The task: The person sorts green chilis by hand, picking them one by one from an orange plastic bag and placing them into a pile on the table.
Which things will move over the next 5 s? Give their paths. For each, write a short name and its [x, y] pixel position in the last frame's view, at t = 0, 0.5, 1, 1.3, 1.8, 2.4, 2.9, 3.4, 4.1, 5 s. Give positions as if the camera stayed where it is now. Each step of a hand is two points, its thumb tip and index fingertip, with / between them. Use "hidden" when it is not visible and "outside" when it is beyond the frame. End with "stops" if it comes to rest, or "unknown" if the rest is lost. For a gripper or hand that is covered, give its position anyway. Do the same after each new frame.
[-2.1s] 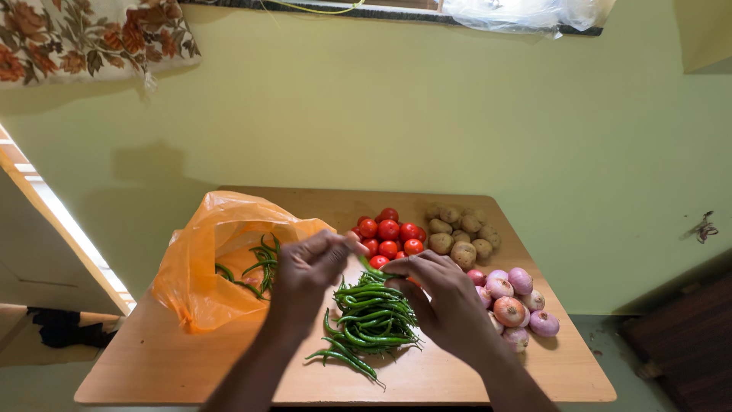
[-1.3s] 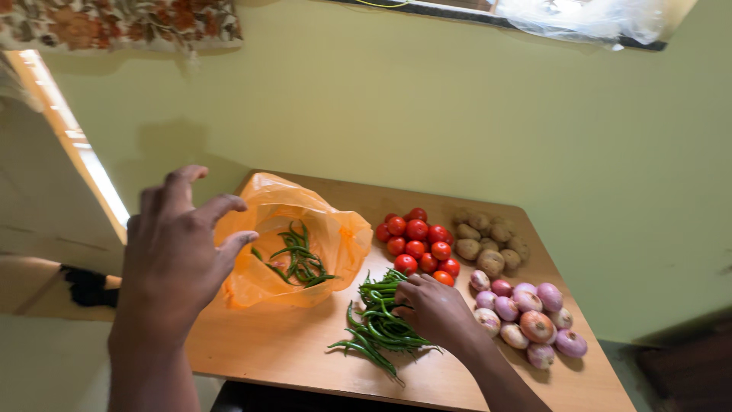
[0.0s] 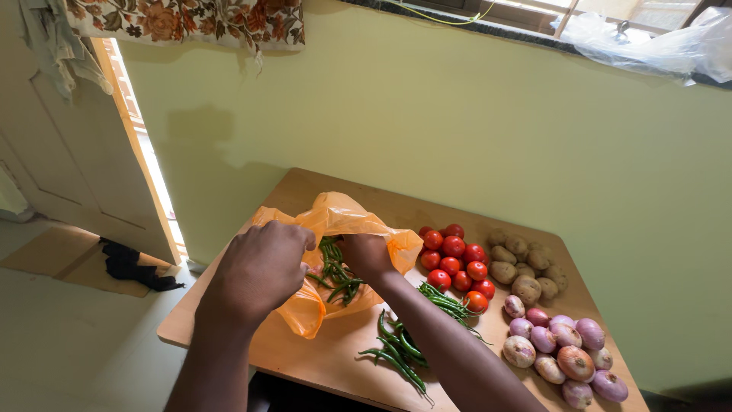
orange plastic bag: [326, 261] [353, 266] [342, 267] stops
curved green chili: hidden [380, 271] [466, 298] [488, 298] [452, 276] [465, 260] [465, 278] [466, 266] [461, 270] [467, 277]
left hand: [305, 266]/[308, 248] [345, 257]/[344, 234] [479, 309]/[488, 291] [477, 305]/[483, 296] [478, 294]/[482, 284] [485, 288]/[488, 286] [473, 266]/[478, 266] [487, 296]/[488, 286] [476, 293]/[480, 284] [472, 280]/[479, 272]
right hand: [338, 241]/[338, 227] [389, 276]/[393, 271] [482, 311]/[499, 296] [499, 306]/[507, 296] [491, 306]/[505, 297] [486, 308]/[501, 303] [482, 311]/[496, 298] [486, 315]/[505, 297] [476, 307]/[484, 298] [476, 307]/[484, 291]

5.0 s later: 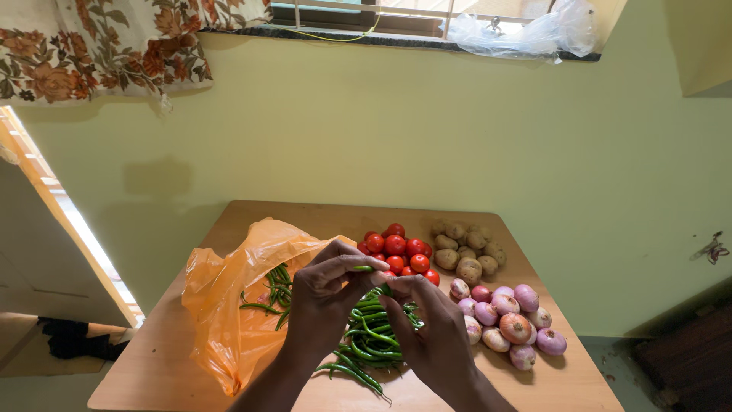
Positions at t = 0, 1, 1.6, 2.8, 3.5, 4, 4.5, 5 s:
curved green chili: [373, 275] [366, 278] [376, 277] [362, 290] [359, 273] [385, 278] [381, 256] [362, 265]
left hand: [377, 277]/[382, 268] [346, 252]/[357, 264] [355, 277]/[359, 272] [355, 272]/[354, 272] [370, 284]/[377, 276] [396, 290]/[401, 278] [391, 279]/[391, 281] [375, 271]/[374, 265]
right hand: [386, 301]/[391, 284] [391, 302]/[389, 289] [390, 295]/[383, 284] [385, 311]/[380, 294] [388, 300]/[388, 294] [403, 294]/[409, 288] [398, 295]/[406, 284] [386, 301]/[401, 283]

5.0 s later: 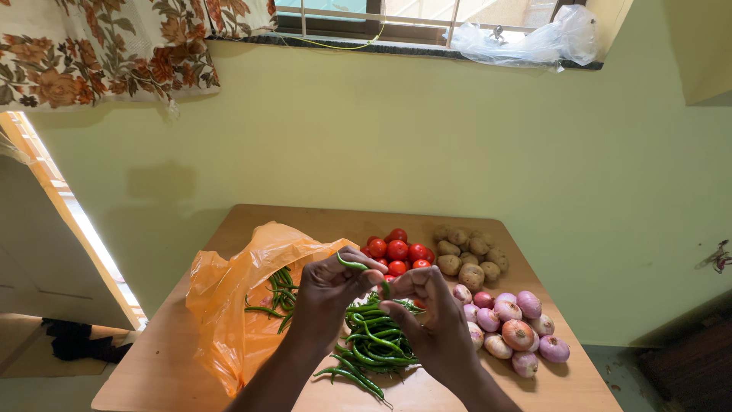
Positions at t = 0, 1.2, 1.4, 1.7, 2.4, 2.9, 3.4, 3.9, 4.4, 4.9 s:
orange plastic bag: [252, 298] [252, 298] [252, 298] [252, 298] [238, 299] [234, 303] [243, 302] stops
curved green chili: [366, 271] [389, 286] [389, 312] [376, 318] hidden hidden hidden hidden hidden hidden
green chili: hidden hidden hidden hidden hidden hidden [308, 311] [354, 301] [363, 283] [361, 282]
left hand: [378, 277]/[378, 272] [371, 268]/[368, 270] [344, 296]/[326, 274] [281, 298]/[278, 268] [231, 298]/[236, 299] [227, 291]/[230, 295] [261, 278]/[260, 261] [334, 310]/[333, 299] [362, 293]/[364, 278] [379, 294]/[384, 289]
right hand: [389, 307]/[404, 290] [415, 301]/[404, 287] [409, 321]/[402, 314] [391, 335]/[393, 324] [302, 321]/[308, 319] [287, 300]/[287, 294] [335, 328]/[334, 303] [406, 304]/[396, 289] [407, 304]/[406, 296] [394, 305]/[401, 290]

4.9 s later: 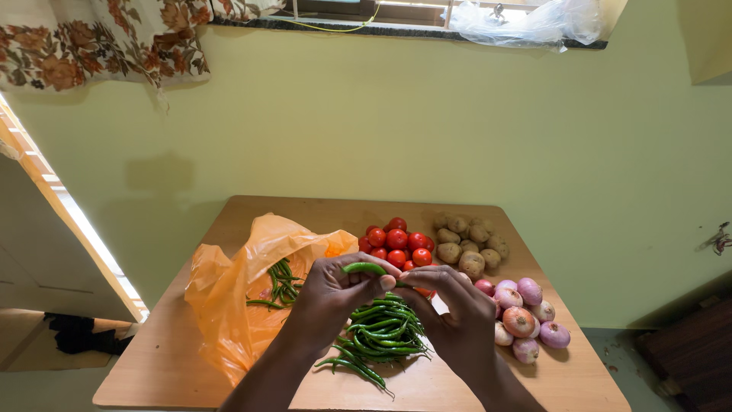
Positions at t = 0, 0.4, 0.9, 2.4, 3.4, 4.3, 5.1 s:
green chili: [368, 268] [390, 244] [382, 243] [372, 278] [377, 275] [374, 260] [369, 257]
left hand: [387, 280]/[392, 275] [402, 291]/[403, 285] [390, 281]/[396, 279] [373, 260]/[373, 256] [370, 261]/[371, 257] [379, 263]/[381, 257] [399, 291]/[400, 281]
right hand: [402, 291]/[410, 276] [411, 290]/[417, 285] [395, 294]/[408, 284] [385, 307]/[386, 290] [388, 295]/[387, 291] [390, 297]/[400, 283] [410, 295]/[422, 287]

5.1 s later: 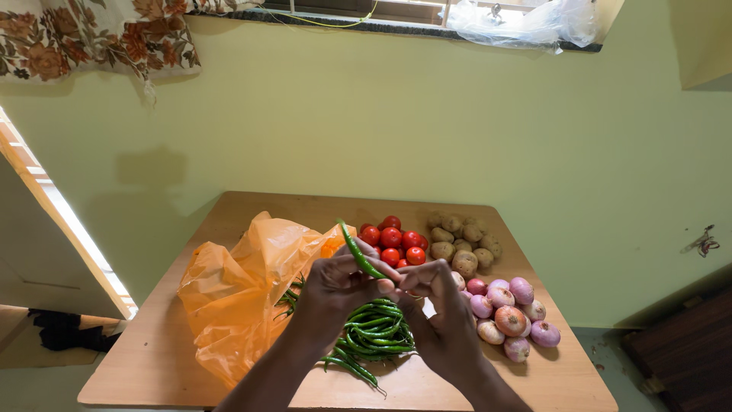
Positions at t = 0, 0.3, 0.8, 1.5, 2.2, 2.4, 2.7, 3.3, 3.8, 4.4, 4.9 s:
orange plastic bag: [246, 292] [246, 292] [246, 292] [246, 292] [246, 292] [246, 292] [246, 292] [274, 294] [269, 293] [260, 290] [261, 291]
green chili: [359, 255] [355, 254] [365, 271] [365, 274] [367, 262] [368, 271] [365, 255] [381, 304] [377, 315] [373, 318] hidden
left hand: [389, 289]/[390, 279] [363, 261]/[372, 259] [342, 248]/[348, 248] [348, 254]/[345, 254] [369, 263]/[379, 265] [357, 258]/[364, 262] [384, 285]/[389, 277] [283, 280]/[280, 268] [260, 292]/[276, 266] [244, 286]/[255, 256] [238, 275]/[253, 262]
right hand: [400, 293]/[412, 285] [387, 298]/[400, 290] [384, 297]/[392, 285] [386, 299]/[373, 289] [388, 291]/[392, 275] [390, 293]/[391, 278] [393, 290]/[398, 273] [398, 309]/[397, 303] [394, 319]/[398, 312] [390, 319]/[391, 315] [391, 300]/[388, 295]

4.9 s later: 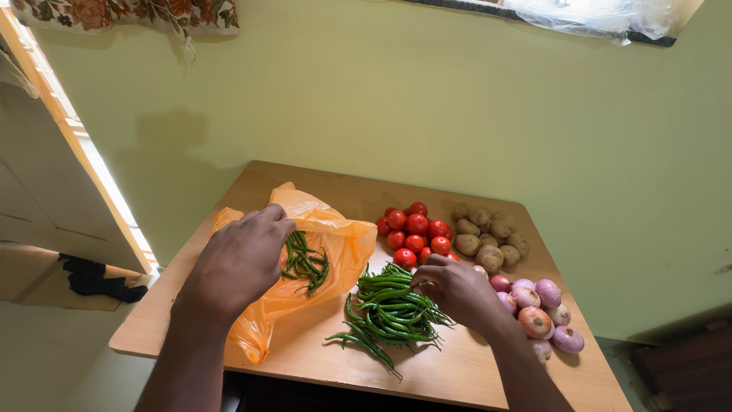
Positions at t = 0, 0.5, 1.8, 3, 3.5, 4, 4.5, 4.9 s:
orange plastic bag: [292, 265] [295, 266] [260, 247] [282, 257] stops
long green chili: hidden hidden hidden [426, 252] [436, 260] [420, 247] [396, 229] [409, 227]
left hand: [270, 245]/[285, 235] [273, 243]/[286, 239] [260, 251]/[272, 194] [375, 236]/[386, 226] [410, 268]/[418, 245] [398, 261]/[416, 239] [429, 276]/[436, 268] [416, 262]/[425, 269]
right hand: [418, 290]/[415, 285] [408, 299]/[408, 294] [265, 222]/[265, 206] [466, 269]/[468, 254] [466, 272]/[484, 252] [457, 273]/[470, 265] [441, 283]/[456, 271] [430, 292]/[445, 288]

